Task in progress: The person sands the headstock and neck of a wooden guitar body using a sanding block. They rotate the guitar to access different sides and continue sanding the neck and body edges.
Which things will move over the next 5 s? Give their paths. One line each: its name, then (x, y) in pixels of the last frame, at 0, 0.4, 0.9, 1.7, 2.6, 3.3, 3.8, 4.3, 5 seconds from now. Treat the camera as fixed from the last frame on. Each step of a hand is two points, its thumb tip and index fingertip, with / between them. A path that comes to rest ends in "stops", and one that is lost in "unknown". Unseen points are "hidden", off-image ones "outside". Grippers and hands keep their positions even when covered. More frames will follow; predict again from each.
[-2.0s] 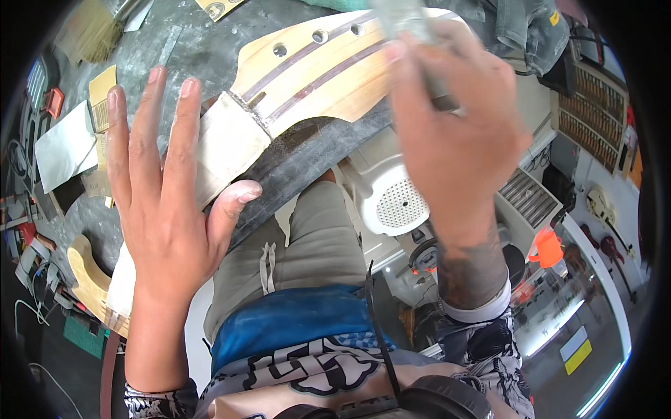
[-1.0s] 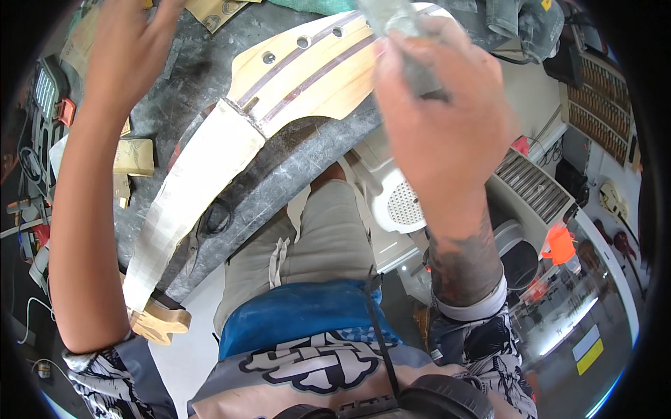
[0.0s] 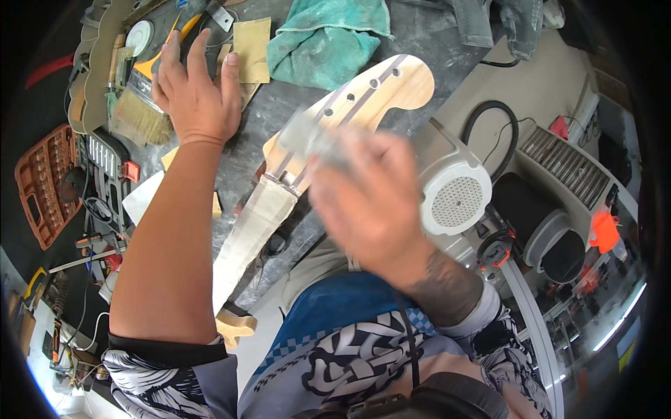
grey sanding block: (315, 144) (287, 152) (400, 70) (319, 131) (314, 125) (392, 65) (351, 92) (290, 159) (355, 96)
right hand: (324, 178)/(319, 167) (309, 184)/(294, 173) (399, 110)/(401, 90) (336, 175)/(331, 151) (341, 163)/(339, 141) (368, 134)/(362, 112) (369, 141)/(369, 105) (332, 174)/(327, 153) (413, 94)/(411, 73)

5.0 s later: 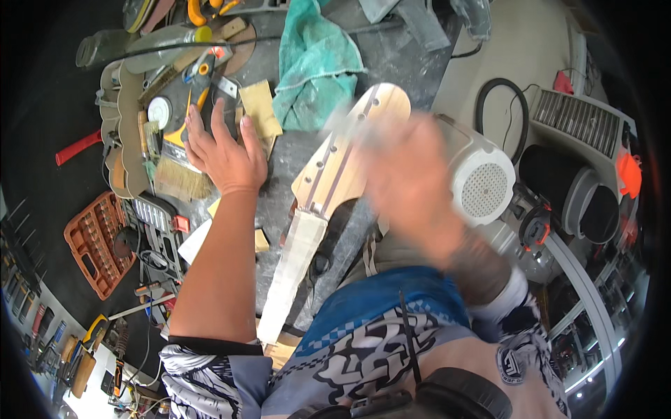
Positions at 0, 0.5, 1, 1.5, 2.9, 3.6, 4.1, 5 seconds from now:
unfinished wooden guitar: (281, 293) (281, 293) (281, 293) (281, 293) (278, 297) (227, 414) outside outside
grey sanding block: (351, 128) (349, 135) (438, 142) (493, 98) (525, 90) (497, 81) hidden hidden
left hand: (247, 115)/(218, 96) (247, 113)/(218, 94) (234, 130)/(195, 114) (336, 236)/(274, 233) (308, 247)/(263, 243) (227, 398)/(211, 406) outside outside
right hand: (397, 112)/(390, 95) (369, 165)/(362, 147) (439, 158)/(441, 139) (498, 92)/(487, 88) (524, 82)/(516, 85) (500, 70)/(492, 74) (445, 68)/(438, 83) (378, 71)/(372, 84)

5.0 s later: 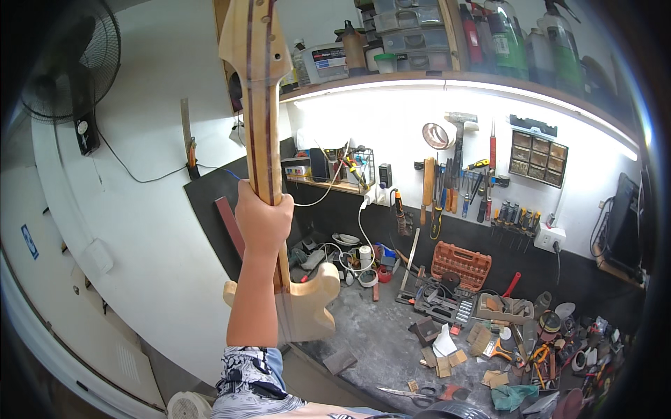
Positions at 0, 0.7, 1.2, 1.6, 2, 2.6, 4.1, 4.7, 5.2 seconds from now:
unfinished wooden guitar: (268, 199) (413, 266) (464, 320) (476, 365) (456, 382) (454, 386) stops
grey sanding block: hidden outside hidden hidden hidden outside (524, 397) (522, 398) (516, 399)
left hand: (281, 194)/(262, 189) (399, 277)/(398, 252) (425, 335)/(436, 314) (432, 373)/(443, 358) (419, 391)/(433, 378) (419, 392)/(427, 381) (411, 390)/(418, 377) stops
right hand: (501, 418)/outside outside unknown

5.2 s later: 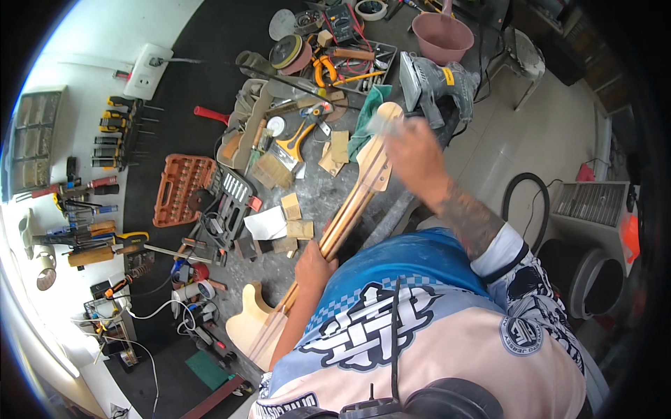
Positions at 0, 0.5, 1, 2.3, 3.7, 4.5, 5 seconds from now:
grey sanding block: (385, 128) (375, 178) (394, 129) (364, 183) (376, 134) (384, 102) (380, 127)
right hand: (390, 153)/(387, 145) (387, 180)/(381, 168) (396, 162)/(391, 149) (380, 182)/(373, 173) (387, 144)/(383, 133) (394, 125)/(392, 117) (394, 145)/(393, 140)

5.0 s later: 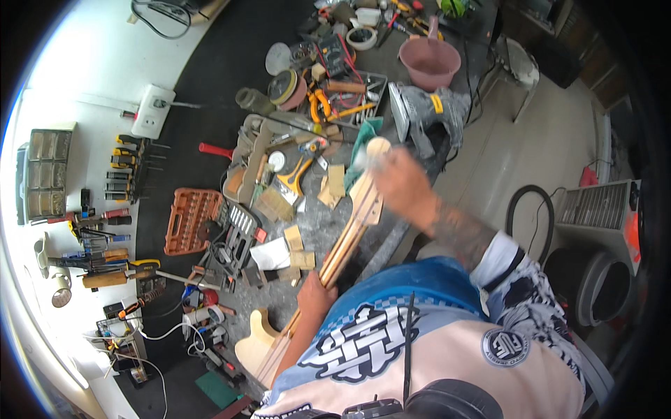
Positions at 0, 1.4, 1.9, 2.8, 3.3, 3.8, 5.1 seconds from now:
unfinished wooden guitar: (325, 281) (322, 283) (329, 274) (320, 264) (323, 269) stops
grey sanding block: (368, 160) (364, 163) (445, 132) (407, 186) (376, 167) (372, 153) (365, 170)
left hand: (332, 285)/(319, 280) (338, 291)/(315, 273) (348, 195)/(329, 173) (366, 145)/(378, 147) (375, 201)/(383, 188) (375, 203)/(380, 193) (374, 210)/(379, 192)
right hand: (383, 177)/(381, 172) (381, 177)/(378, 172) (451, 147)/(449, 135) (410, 206)/(409, 187) (381, 185)/(379, 168) (385, 174)/(383, 155) (380, 183)/(375, 165)

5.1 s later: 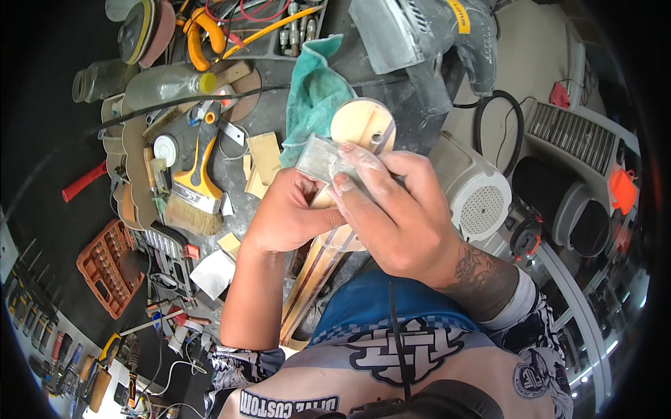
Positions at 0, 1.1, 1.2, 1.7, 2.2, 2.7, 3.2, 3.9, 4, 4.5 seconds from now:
grey sanding block: (333, 167) (336, 135) (337, 153) (347, 146) (345, 142) (347, 183) (364, 114) (328, 230) (344, 196) (350, 197)
left hand: (352, 215)/(355, 176) (348, 223)/(349, 186) (348, 222)/(349, 185) (350, 223)/(349, 185) (350, 218)/(348, 184) (341, 224)/(340, 187) (326, 232)/(323, 192) (321, 250)/(320, 202) (319, 246)/(318, 199) (324, 247)/(324, 201)
right hand: (365, 184)/(357, 158) (367, 157)/(361, 136) (368, 160)/(362, 139) (366, 164)/(360, 144) (369, 159)/(370, 139) (373, 187)/(367, 175) (376, 169)/(376, 156) (355, 243)/(351, 226) (359, 232)/(355, 216) (363, 230)/(359, 212)

